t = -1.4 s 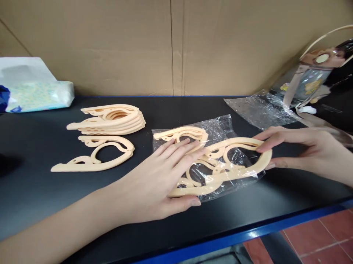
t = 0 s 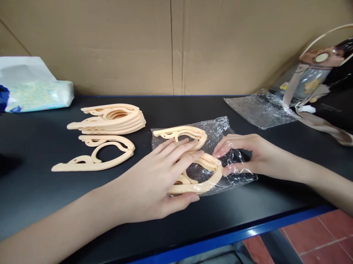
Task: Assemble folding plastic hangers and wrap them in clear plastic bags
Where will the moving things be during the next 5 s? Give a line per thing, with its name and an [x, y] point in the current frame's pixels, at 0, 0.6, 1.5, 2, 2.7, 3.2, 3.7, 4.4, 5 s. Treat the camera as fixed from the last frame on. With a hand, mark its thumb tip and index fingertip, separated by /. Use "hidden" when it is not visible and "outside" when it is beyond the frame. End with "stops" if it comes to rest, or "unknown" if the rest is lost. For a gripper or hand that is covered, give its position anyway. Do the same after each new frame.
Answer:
peach folding hanger: [197, 175] [195, 166] stops
peach folding hanger: [98, 154] [98, 154] [83, 168] [102, 143] [222, 116] [231, 124] [248, 125] [230, 132] [230, 136]
clear plastic bag: [203, 156] [210, 163] [225, 178] [222, 178] [209, 152] [208, 152] [209, 151] [206, 151] [206, 150]
left hand: [195, 193]/[206, 158] [198, 195]/[205, 157] [203, 215]/[208, 169] [200, 210]/[207, 166] [192, 188]/[199, 151] [189, 186]/[200, 152] [190, 185]/[201, 152] [189, 185]/[201, 145] [191, 185]/[201, 150]
right hand: [223, 177]/[217, 164] [184, 127]/[185, 126] [114, 156]/[129, 165] [163, 139]/[159, 141] [249, 122]/[245, 121] [254, 124]/[256, 128] [266, 136]/[271, 129] [253, 143]/[265, 139] [239, 125]/[227, 122]

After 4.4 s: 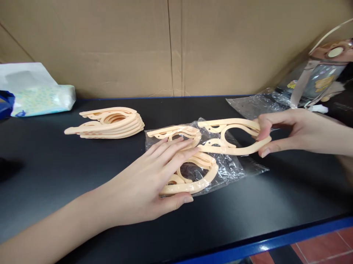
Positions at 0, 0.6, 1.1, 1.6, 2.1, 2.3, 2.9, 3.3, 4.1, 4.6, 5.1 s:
peach folding hanger: [232, 137] [231, 140] [237, 134] [211, 150] [204, 154] [203, 154] [196, 157] stops
left hand: [188, 193]/[201, 151] [189, 193]/[200, 156] stops
right hand: [256, 150]/[270, 145] [241, 128]/[229, 125] [247, 117]/[235, 114] [224, 139]/[214, 132] [223, 144]/[213, 137] [226, 144]/[220, 140] [222, 158]/[216, 155] [219, 155]/[209, 156] [221, 151]/[233, 158] [224, 145]/[228, 137] [227, 145]/[227, 139]

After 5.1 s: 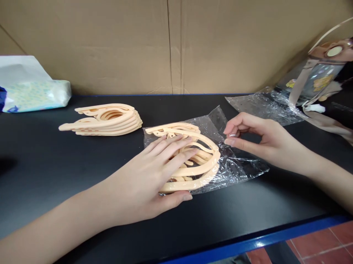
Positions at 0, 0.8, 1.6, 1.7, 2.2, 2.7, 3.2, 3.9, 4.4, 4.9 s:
peach folding hanger: [194, 156] [194, 156] [194, 156] [194, 156] [197, 155] [196, 154] [193, 147] [188, 137] [182, 131] [181, 127]
clear plastic bag: [203, 153] [203, 153] [201, 154] [201, 154] [202, 151] [201, 149] [201, 142] [192, 131] [187, 126] [186, 123]
left hand: [187, 190]/[200, 155] [188, 191]/[199, 156] [188, 190]/[200, 154] [187, 190]/[200, 155] [193, 190]/[201, 154] [190, 189]/[201, 153] [191, 178]/[194, 146] [186, 160]/[185, 137] [174, 150]/[179, 130] [168, 145]/[172, 137]
right hand: [226, 142]/[226, 137] [230, 135]/[229, 134] [218, 149]/[206, 120] [218, 148]/[207, 120] [219, 144]/[209, 119] [218, 141]/[210, 123] [229, 121]/[223, 102] [231, 122]/[222, 113] [229, 129]/[223, 126] [226, 132]/[226, 132]

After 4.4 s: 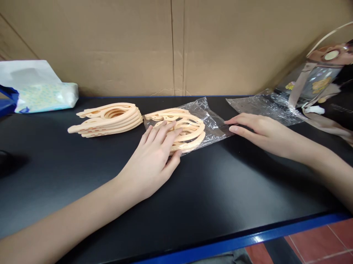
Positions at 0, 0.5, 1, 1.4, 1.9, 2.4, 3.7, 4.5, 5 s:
peach folding hanger: [184, 131] [183, 127] [184, 114] [184, 114] [184, 112] hidden hidden hidden hidden
clear plastic bag: [189, 126] [188, 123] [189, 113] [190, 111] [194, 113] [182, 113] [179, 114] [177, 104] [186, 104]
clear plastic bag: [265, 106] [265, 106] [265, 106] [265, 106] [265, 106] [265, 106] [265, 106] [258, 113] [224, 193]
left hand: [177, 149]/[181, 130] [171, 144]/[175, 137] [180, 145]/[174, 124] [182, 148]/[178, 127] [197, 141]/[196, 120] [200, 144]/[200, 121] [194, 138]/[196, 127] [194, 137]/[190, 123] [208, 170]/[202, 154]
right hand: [230, 129]/[224, 126] [227, 132]/[227, 132] [221, 152]/[208, 127] [221, 145]/[211, 116] [214, 107]/[214, 98] [187, 105]/[178, 99] [170, 109]/[169, 97] [236, 101]/[236, 93] [213, 155]/[212, 159]

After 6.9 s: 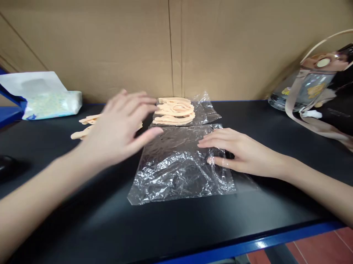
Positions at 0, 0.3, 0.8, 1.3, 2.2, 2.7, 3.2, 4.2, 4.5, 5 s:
clear plastic bag: [185, 165] [185, 165] [185, 165] [185, 165] [178, 167] [178, 169] [181, 175] [186, 180] [188, 178] [187, 174]
peach folding hanger: [88, 126] [88, 126] [107, 119] [185, 165] [233, 150] [232, 158] [225, 151] [192, 152] [182, 151] [176, 152]
left hand: [165, 129]/[159, 112] [126, 122]/[118, 102] [118, 124]/[112, 111] [191, 176]/[192, 138] [171, 150]/[166, 126] [173, 151]/[168, 129] [178, 160]/[175, 134] [184, 168]/[180, 137] [185, 167]/[181, 138] [186, 165]/[183, 138]
right hand: [209, 161]/[198, 149] [218, 136]/[208, 138] [220, 137]/[212, 136] [206, 190]/[195, 148] [225, 121]/[239, 132] [244, 171]/[230, 144] [231, 162]/[220, 145] [212, 160]/[204, 130] [201, 158]/[198, 134] [202, 157]/[190, 142]

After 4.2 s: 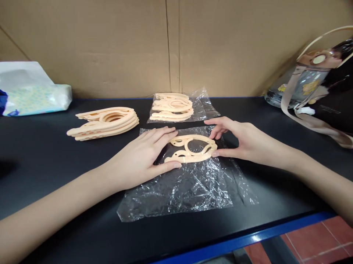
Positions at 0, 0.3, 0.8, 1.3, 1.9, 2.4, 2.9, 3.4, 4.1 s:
clear plastic bag: [185, 177] [186, 175] [186, 171] [185, 168] [184, 171] [182, 174] [178, 172] stops
peach folding hanger: [191, 148] [181, 148] [174, 148] [173, 147] [170, 146] [169, 147] [163, 146] [163, 146] hidden
peach folding hanger: [105, 120] [105, 120] [105, 120] [105, 120] [105, 120] [105, 120] [105, 120] [133, 132] [197, 160]
left hand: [182, 165]/[178, 134] [184, 164]/[179, 134] [184, 162]/[181, 134] [184, 160]/[180, 133] [183, 162]/[180, 133] [180, 160]/[177, 127] [139, 128]/[125, 97] unknown
right hand: [211, 157]/[203, 126] [200, 154]/[196, 131] [201, 153]/[189, 139] [202, 159]/[189, 140] [203, 163]/[186, 145] [206, 158]/[191, 144] [217, 145]/[204, 130] [217, 143]/[204, 131] [203, 163]/[219, 166]

